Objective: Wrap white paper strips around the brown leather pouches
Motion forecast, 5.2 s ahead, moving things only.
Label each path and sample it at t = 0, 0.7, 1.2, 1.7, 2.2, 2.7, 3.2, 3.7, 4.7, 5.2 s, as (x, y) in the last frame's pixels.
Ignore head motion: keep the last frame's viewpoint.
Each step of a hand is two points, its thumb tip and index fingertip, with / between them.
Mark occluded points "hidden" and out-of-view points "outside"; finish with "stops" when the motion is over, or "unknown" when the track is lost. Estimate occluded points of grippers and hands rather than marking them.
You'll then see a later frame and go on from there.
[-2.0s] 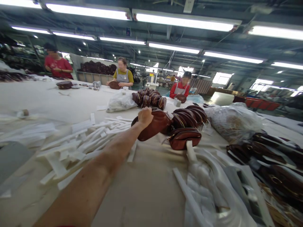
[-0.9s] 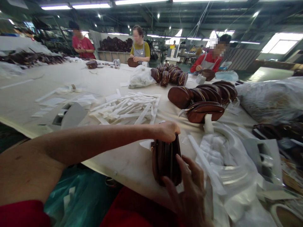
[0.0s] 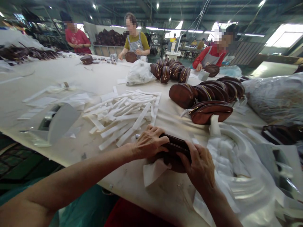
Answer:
brown leather pouch: (172, 153) (157, 154) (158, 155) (168, 158) (166, 155) (165, 156) (169, 157) (170, 157) (168, 155) (169, 155)
narrow white strip: hidden hidden (138, 108) (177, 147) (172, 147) (170, 143) (176, 147) (176, 146) (172, 146) (172, 146)
translucent white wrapping strip: hidden hidden hidden hidden hidden hidden hidden hidden (224, 166) (211, 162)
left hand: (168, 150)/(165, 143) (145, 117)/(143, 115) (142, 111)/(142, 109) (163, 143)/(162, 145) (167, 151)/(166, 147) (166, 151)/(170, 138) (166, 147)/(166, 140) (164, 146)/(171, 140) (167, 148)/(165, 139) (168, 148)/(166, 139)
right hand: (180, 152)/(185, 142) (171, 154)/(172, 146) (171, 155)/(175, 141) (178, 157)/(204, 144) (177, 158)/(179, 145) (176, 154)/(175, 141) (190, 162)/(191, 150) outside (234, 156)/(236, 154) (208, 150)/(206, 151)

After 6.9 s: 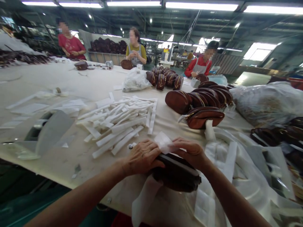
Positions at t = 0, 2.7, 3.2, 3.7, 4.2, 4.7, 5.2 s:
brown leather pouch: (171, 172) (168, 161) (167, 163) (168, 163) stops
translucent white wrapping strip: (163, 141) (166, 221) (161, 210) (161, 210) (167, 137) (173, 150) (170, 156)
left hand: (167, 167)/(161, 154) (173, 149)/(171, 145) (170, 149)/(168, 147) (169, 148)/(168, 148) (173, 137)/(169, 137) (170, 149)/(170, 150) (170, 167)/(171, 170)
right hand: (174, 150)/(169, 150) outside (176, 178)/(176, 153) (176, 176)/(167, 169) (174, 180)/(168, 172) stops

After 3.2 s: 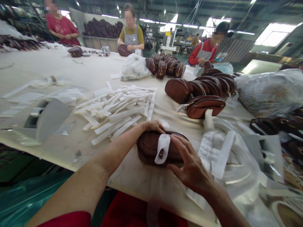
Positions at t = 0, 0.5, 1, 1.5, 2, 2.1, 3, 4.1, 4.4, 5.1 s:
translucent white wrapping strip: (155, 192) (155, 192) (164, 125) (169, 136) (166, 142) (166, 142) (163, 140) hidden hidden hidden
left hand: (167, 137)/(166, 135) (167, 136)/(166, 136) (171, 125)/(167, 126) (168, 136)/(167, 138) (166, 152)/(168, 155) (166, 155)/(168, 157) (154, 163)/(162, 159) unknown
right hand: (172, 162)/(172, 139) (171, 161)/(163, 154) (170, 164)/(164, 157) (171, 164)/(164, 156) (170, 163)/(164, 158) (169, 163)/(165, 160) (171, 165)/(163, 160) (287, 218)/(286, 206) outside (277, 182)/(269, 180)

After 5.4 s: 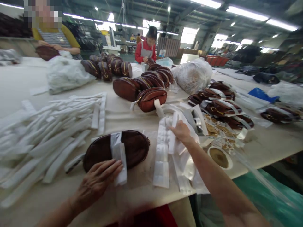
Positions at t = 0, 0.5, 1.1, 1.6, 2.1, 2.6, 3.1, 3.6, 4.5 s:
translucent white wrapping strip: (116, 145) (117, 146) (115, 145) (115, 148) (115, 156) (116, 150) (118, 166) (122, 179) (118, 185)
wide white paper strip: (173, 132) (131, 192) (134, 165) (84, 185) stops
left hand: (111, 174)/(125, 167) (112, 172)/(122, 165) (112, 176)/(122, 165) (113, 176)/(122, 167) (112, 176)/(116, 173) (118, 179)/(119, 167) (119, 172)/(121, 167) (118, 173)/(122, 168) (118, 174)/(124, 169)
right hand: (171, 124)/(177, 124) (134, 179)/(139, 180) (119, 171)/(122, 170) (127, 171)/(119, 168) (124, 171)/(118, 165) (122, 172)/(117, 163) (132, 178)/(121, 170) (142, 198)/(123, 192) (127, 208)/(116, 207)

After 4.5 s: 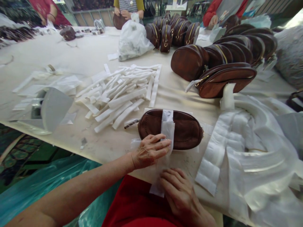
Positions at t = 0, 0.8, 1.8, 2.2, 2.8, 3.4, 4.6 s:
brown leather pouch: (170, 129) (168, 129) (170, 130) (170, 130) (170, 130) (164, 126) (169, 129)
translucent white wrapping strip: (163, 161) (169, 127) (165, 162) (167, 169) (167, 143) (165, 127) (170, 121)
left hand: (164, 151)/(170, 149) (164, 149)/(172, 148) (163, 151)/(172, 150) (165, 151)/(171, 149) (162, 156)/(171, 149) (166, 152)/(164, 128) (169, 140)/(173, 128)
right hand: (170, 187)/(161, 179) (175, 116)/(175, 121) (173, 194)/(162, 187) (177, 211)/(165, 204) (178, 161)/(166, 161) (169, 121)/(168, 124) (171, 117)/(171, 121)

